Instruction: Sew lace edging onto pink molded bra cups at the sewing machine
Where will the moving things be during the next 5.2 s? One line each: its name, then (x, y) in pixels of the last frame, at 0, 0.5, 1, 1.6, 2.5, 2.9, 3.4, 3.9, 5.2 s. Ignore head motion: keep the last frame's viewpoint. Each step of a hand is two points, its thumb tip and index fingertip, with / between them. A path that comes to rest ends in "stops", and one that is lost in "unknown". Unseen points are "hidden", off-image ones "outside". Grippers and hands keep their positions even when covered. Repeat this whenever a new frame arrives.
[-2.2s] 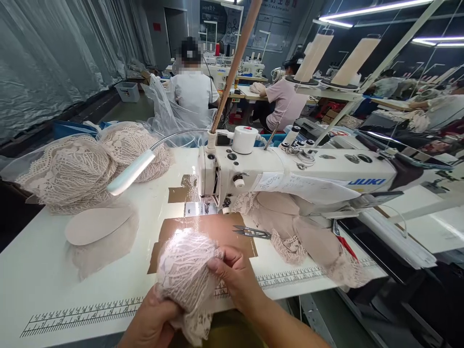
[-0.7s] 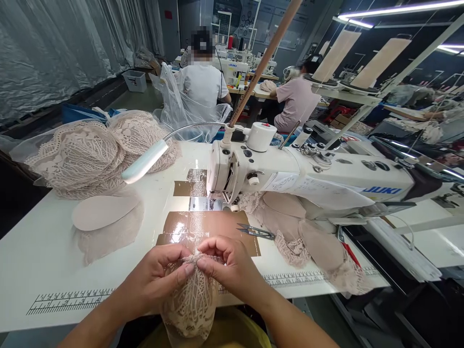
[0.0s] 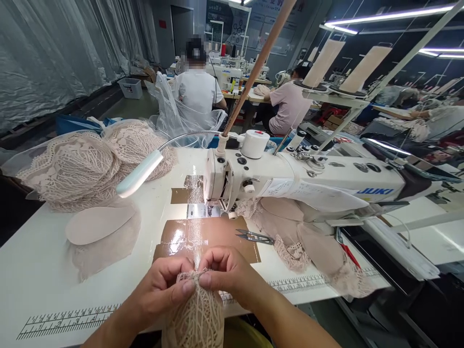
pink bra cup with lace: (194, 314) (159, 209) (179, 228) (184, 227) (184, 217) (190, 266) (198, 266) (192, 269) (189, 249)
left hand: (195, 280)/(184, 293) (171, 218)/(164, 228) (210, 244)/(207, 248) (202, 225)/(208, 224) (197, 215)/(201, 210) (184, 254)/(204, 247) (202, 246)/(212, 236) (192, 248)/(207, 239) (196, 225)/(211, 220)
right hand: (198, 284)/(200, 277) (234, 242)/(230, 238) (221, 239)/(213, 240) (220, 227)/(211, 222) (225, 233)/(211, 221) (222, 230)/(210, 228) (223, 232)/(213, 231) (230, 236)/(230, 246) (222, 229)/(216, 230)

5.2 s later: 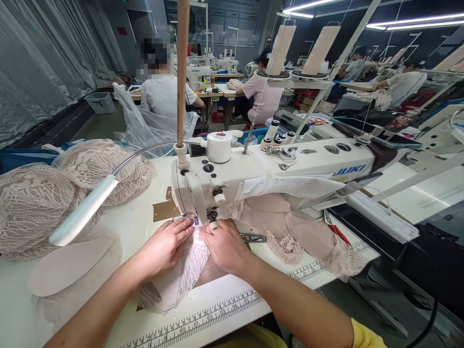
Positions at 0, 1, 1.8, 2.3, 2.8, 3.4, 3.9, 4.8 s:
pink bra cup with lace: (178, 271) (168, 262) (161, 258) (166, 260) (164, 258) (162, 246) (158, 228) (155, 223)
left hand: (181, 242)/(197, 232) (183, 258)/(184, 262) (198, 268)/(208, 261) (184, 256)/(197, 245) (179, 254)/(198, 242) (180, 247)/(197, 236) (180, 230)/(196, 226) (181, 229)/(196, 226)
right hand: (210, 239)/(204, 241) (223, 274)/(212, 271) (224, 266)/(207, 258) (223, 266)/(213, 266) (222, 265)/(212, 265) (216, 255)/(208, 257) (213, 240)/(200, 232) (213, 236)/(196, 229)

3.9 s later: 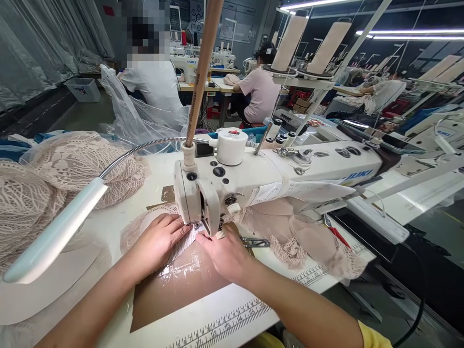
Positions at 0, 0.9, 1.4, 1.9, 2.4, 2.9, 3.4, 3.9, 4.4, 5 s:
pink bra cup with lace: (154, 235) (150, 229) (171, 274) (172, 273) (170, 261) (167, 248) (161, 239) (161, 236) (159, 230) (159, 230)
left hand: (179, 236)/(196, 231) (180, 235)/(196, 231) (179, 245)/(180, 245) (188, 250)/(198, 241) (181, 247)/(191, 245) (184, 242)/(191, 245) (188, 242)/(193, 244) (187, 246)/(188, 243) (189, 249)/(197, 242) (189, 250)/(195, 246)
right hand: (216, 246)/(200, 238) (215, 242)/(197, 234) (216, 238)/(203, 236) (211, 245)/(198, 239) (210, 241)/(198, 235) (212, 241)/(197, 235) (212, 243)/(199, 240) (210, 239)/(200, 235) (210, 244)/(198, 238) (213, 250)/(199, 247)

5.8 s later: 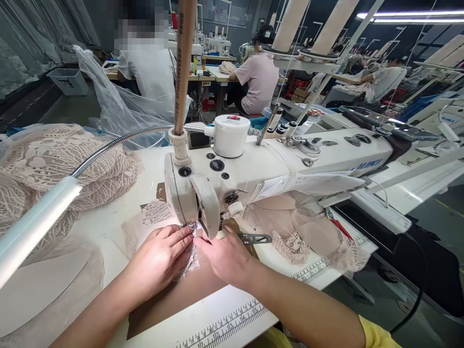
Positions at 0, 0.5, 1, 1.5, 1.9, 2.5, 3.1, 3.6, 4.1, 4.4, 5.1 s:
pink bra cup with lace: (154, 232) (150, 237) (149, 239) (149, 240) (149, 241) (152, 239) (153, 231) (155, 227) (151, 214) (141, 208) (138, 213)
left hand: (191, 250)/(194, 244) (187, 250)/(183, 253) (186, 248)/(189, 249) (193, 255)/(195, 256) (192, 255)/(194, 255) (192, 252)/(191, 254) (188, 248)/(186, 249) (186, 245)/(184, 253) (178, 230)/(179, 236) (168, 222)/(173, 218) outside
right hand: (212, 247)/(200, 244) (212, 240)/(200, 234) (209, 240)/(207, 244) (208, 241)/(205, 244) (210, 248)/(202, 250) (213, 247)/(202, 247) (213, 248)/(199, 245) (212, 246)/(196, 238) (210, 244)/(195, 237) (207, 243)/(195, 240) (208, 243)/(196, 242)

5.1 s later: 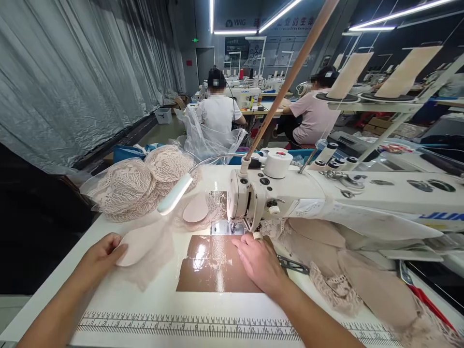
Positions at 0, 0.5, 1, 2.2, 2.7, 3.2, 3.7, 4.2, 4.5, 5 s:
pink bra cup with lace: (141, 242) (218, 275) (218, 266) (210, 263) (209, 263) (207, 259) (207, 260) (206, 255) (206, 249) (206, 240)
left hand: (127, 241)/(118, 253) (214, 261)/(211, 259) (221, 236)/(222, 238) (221, 240)/(231, 239) (227, 246)/(233, 243) (224, 241)/(230, 240) (222, 245)/(235, 242) (224, 242)/(236, 239) (225, 239)/(231, 243) (227, 237)/(225, 244)
right hand: (243, 247)/(233, 243) (244, 247)/(240, 254) (237, 257)/(240, 262) (247, 247)/(245, 252) (245, 253)/(240, 255) (244, 244)/(236, 240) stops

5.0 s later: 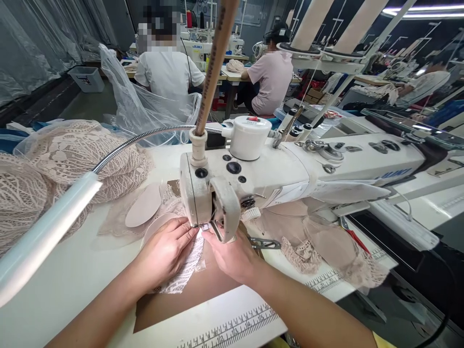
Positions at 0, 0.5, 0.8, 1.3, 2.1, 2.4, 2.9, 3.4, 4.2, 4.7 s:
pink bra cup with lace: (170, 246) (169, 240) (167, 235) (168, 238) (168, 236) (167, 233) (165, 231) stops
left hand: (193, 240)/(192, 247) (185, 254)/(191, 226) (181, 269)/(181, 260) (175, 272)/(182, 270) (189, 258)/(201, 241) (193, 255)/(201, 241) (191, 254)/(202, 243) (187, 257)/(202, 248) (186, 261)/(201, 260) (190, 258)/(204, 251)
right hand: (216, 240)/(205, 238) (216, 241)/(206, 240) (217, 248)/(203, 247) (219, 249)/(204, 248) (221, 249)/(205, 241) (223, 246)/(204, 234) (222, 248)/(200, 239) (224, 255)/(202, 254) (220, 259)/(207, 261) (219, 261)/(209, 262)

